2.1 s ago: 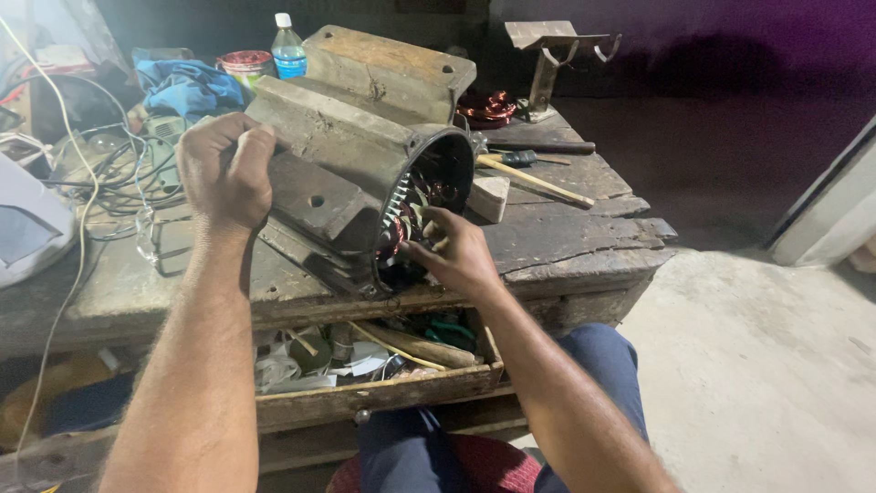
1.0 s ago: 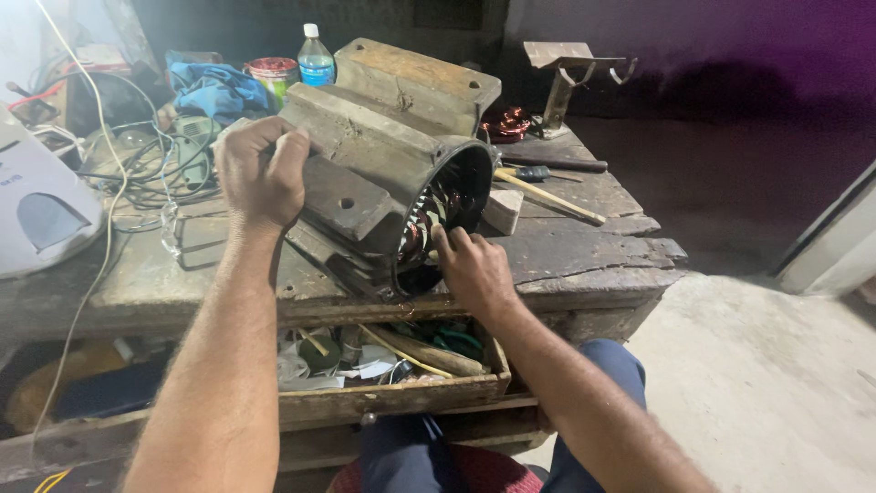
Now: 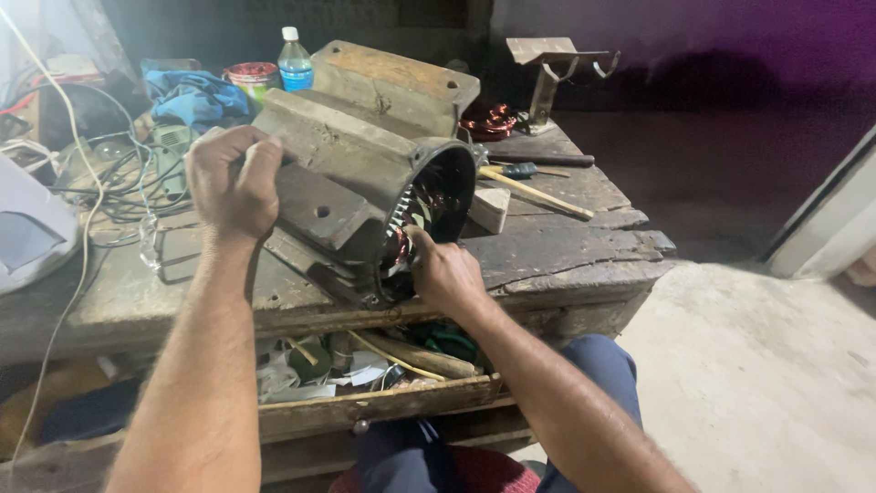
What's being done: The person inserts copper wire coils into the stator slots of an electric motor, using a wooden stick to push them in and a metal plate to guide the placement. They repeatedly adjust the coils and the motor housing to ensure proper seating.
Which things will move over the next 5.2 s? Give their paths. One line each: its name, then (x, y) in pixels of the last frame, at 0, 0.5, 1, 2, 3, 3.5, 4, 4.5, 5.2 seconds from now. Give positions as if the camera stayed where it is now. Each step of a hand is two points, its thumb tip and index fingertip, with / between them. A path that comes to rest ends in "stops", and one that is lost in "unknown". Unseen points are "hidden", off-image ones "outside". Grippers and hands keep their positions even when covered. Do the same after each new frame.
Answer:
grey metal motor housing with stator: (359, 171) (363, 174) (363, 173) (363, 173) (363, 168) (368, 166) (340, 170) (340, 170) (343, 177)
left hand: (268, 144)/(284, 150) (271, 149)/(288, 150) (275, 143)/(282, 146) (274, 145)/(285, 148) (271, 142)/(283, 150) (266, 143)/(288, 142) (223, 231)/(215, 213) (354, 316)/(310, 287) (389, 270)/(315, 238)
right hand: (422, 262)/(414, 230) (421, 252)/(402, 234) (409, 247)/(393, 229) (447, 212)/(443, 202) (459, 193)/(459, 191) (735, 302)/(747, 267) (577, 264)/(577, 248) (434, 327)/(432, 287) (387, 286)/(383, 259)

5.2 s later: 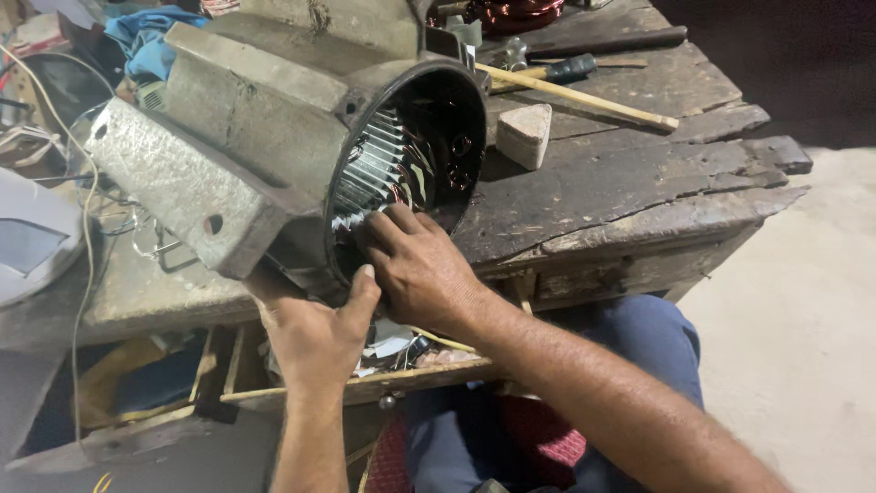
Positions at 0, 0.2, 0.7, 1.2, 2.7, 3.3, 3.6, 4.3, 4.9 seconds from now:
grey metal motor housing with stator: (301, 148) (301, 148) (316, 148) (318, 147) (309, 132) (295, 148) (287, 151) (306, 152) (273, 154)
left hand: (369, 274)/(268, 241) (376, 283)/(279, 254) (373, 281)/(302, 253) (376, 278)/(292, 242) (307, 288)/(228, 229) (304, 294)/(232, 244) (294, 302)/(218, 244) (292, 283)/(208, 234) (480, 401)/(363, 288)
right hand: (376, 286)/(369, 252) (380, 290)/(367, 249) (390, 300)/(378, 227) (383, 307)/(364, 206) (385, 319)/(370, 245) (382, 286)/(352, 258) (375, 294)/(353, 276) (453, 307)/(473, 261) (196, 281)/(268, 206)

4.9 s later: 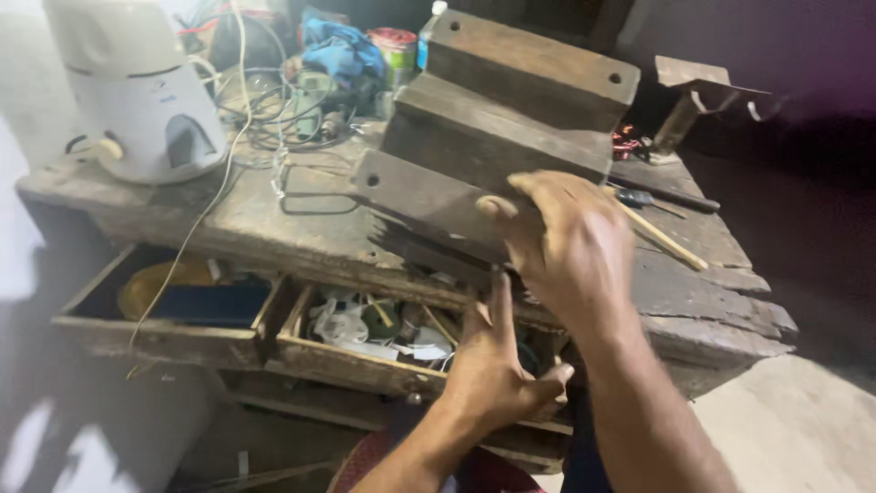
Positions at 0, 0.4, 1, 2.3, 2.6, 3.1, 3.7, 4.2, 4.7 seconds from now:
grey metal motor housing with stator: (500, 151) (498, 168) (511, 164) (491, 148) (483, 150) (499, 160) (514, 163) (527, 157) (528, 155)
clear glasses with dark arms: (298, 182) (298, 182) (298, 182) (298, 182) (298, 182) (298, 182) (298, 182) (248, 171) (232, 170)
left hand: (569, 375)/(494, 267) (581, 400)/(567, 307) (385, 240)/(358, 215) (403, 233)/(388, 201) (411, 240)/(401, 206) (383, 264)/(370, 236) (295, 210)/(290, 186) (251, 202)/(250, 189) (387, 241)/(377, 194)
right hand: (478, 202)/(511, 178) (578, 186)/(584, 184) (628, 194)/(619, 201) (616, 190)/(611, 187) (610, 191)/(605, 193) (623, 192)/(611, 188) (621, 228)/(607, 226) (624, 229)/(614, 225) (624, 227)/(618, 221)

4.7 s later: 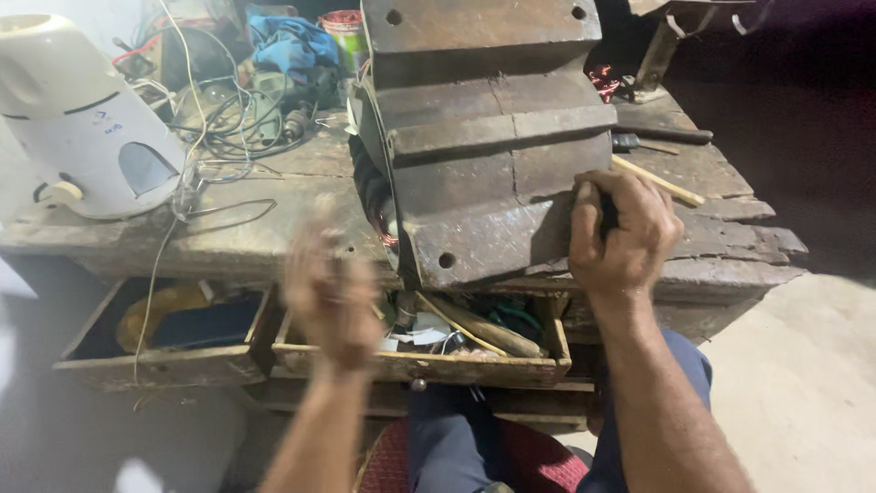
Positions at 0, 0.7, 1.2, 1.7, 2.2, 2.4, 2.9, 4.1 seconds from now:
grey metal motor housing with stator: (486, 137) (497, 141) (475, 125) (475, 120) (434, 129) (412, 139) (386, 184) (441, 155)
small wooden sliver: hidden hidden hidden hidden (584, 270) (584, 270) (563, 267) hidden
left hand: (353, 254)/(333, 208) (346, 199)/(352, 147) (343, 156)/(352, 131) (330, 195)/(343, 160) (318, 196)/(337, 170) (305, 192)/(321, 166) (292, 200)/(304, 178) (289, 192)/(309, 172)
right hand: (598, 197)/(591, 191) (519, 217)/(528, 212) (499, 170)/(515, 167) (474, 219)/(502, 186) (625, 245)/(623, 243) (626, 264)/(621, 260) (591, 240)/(595, 236) (576, 86)/(565, 111)

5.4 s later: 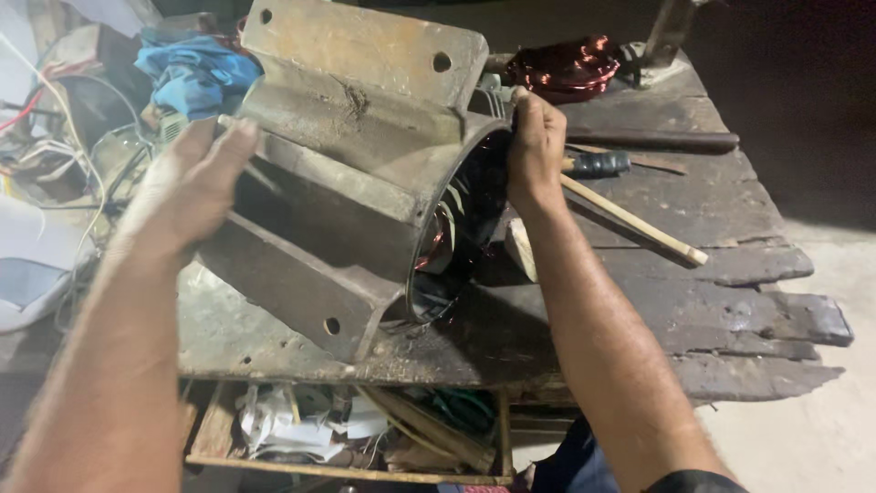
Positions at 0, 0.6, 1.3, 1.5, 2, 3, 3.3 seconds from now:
grey metal motor housing with stator: (356, 185) (337, 206) (214, 266) (248, 257) (246, 261) (289, 242) (301, 239)
small wooden sliver: hidden hidden (351, 147) (390, 119) (396, 122) (408, 126) (491, 147)
left hand: (231, 145)/(207, 137) (204, 175)/(205, 195) (134, 281)/(190, 244) (131, 315)/(162, 287) (149, 305)/(182, 267) (171, 297)/(212, 279) (173, 295)/(206, 294)
right hand: (526, 97)/(517, 129) (516, 94)/(488, 120) (357, 137)/(355, 163) (386, 75)/(372, 126) (332, 274)/(342, 257) (418, 118)/(400, 123) (509, 192)/(511, 168)

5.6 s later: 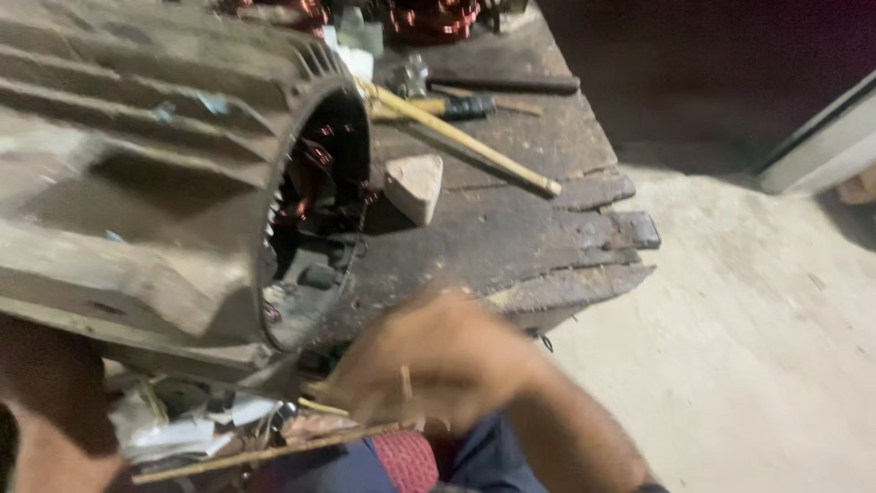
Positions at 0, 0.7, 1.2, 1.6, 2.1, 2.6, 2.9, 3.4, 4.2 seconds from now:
grey metal motor housing with stator: (171, 199) (140, 211) (99, 184) (93, 184) (114, 191) (131, 165) (147, 130) (189, 78) (170, 86)
triangular wooden block: (413, 186) (413, 186) (413, 186) (413, 186) (413, 186) (413, 186) (413, 186) (413, 186) (487, 165)
left hand: outside/(9, 245) outside/(44, 213) outside outside (16, 347)/outside outside outside (79, 35)/outside (68, 57)/outside
right hand: (379, 421)/(370, 416) (418, 52)/(421, 47) (402, 155)/(394, 150) (301, 390)/(323, 313) (303, 330)/(316, 297) (267, 316)/(303, 305) (271, 244)/(304, 258) (371, 218)/(390, 203) (419, 187)/(433, 166)

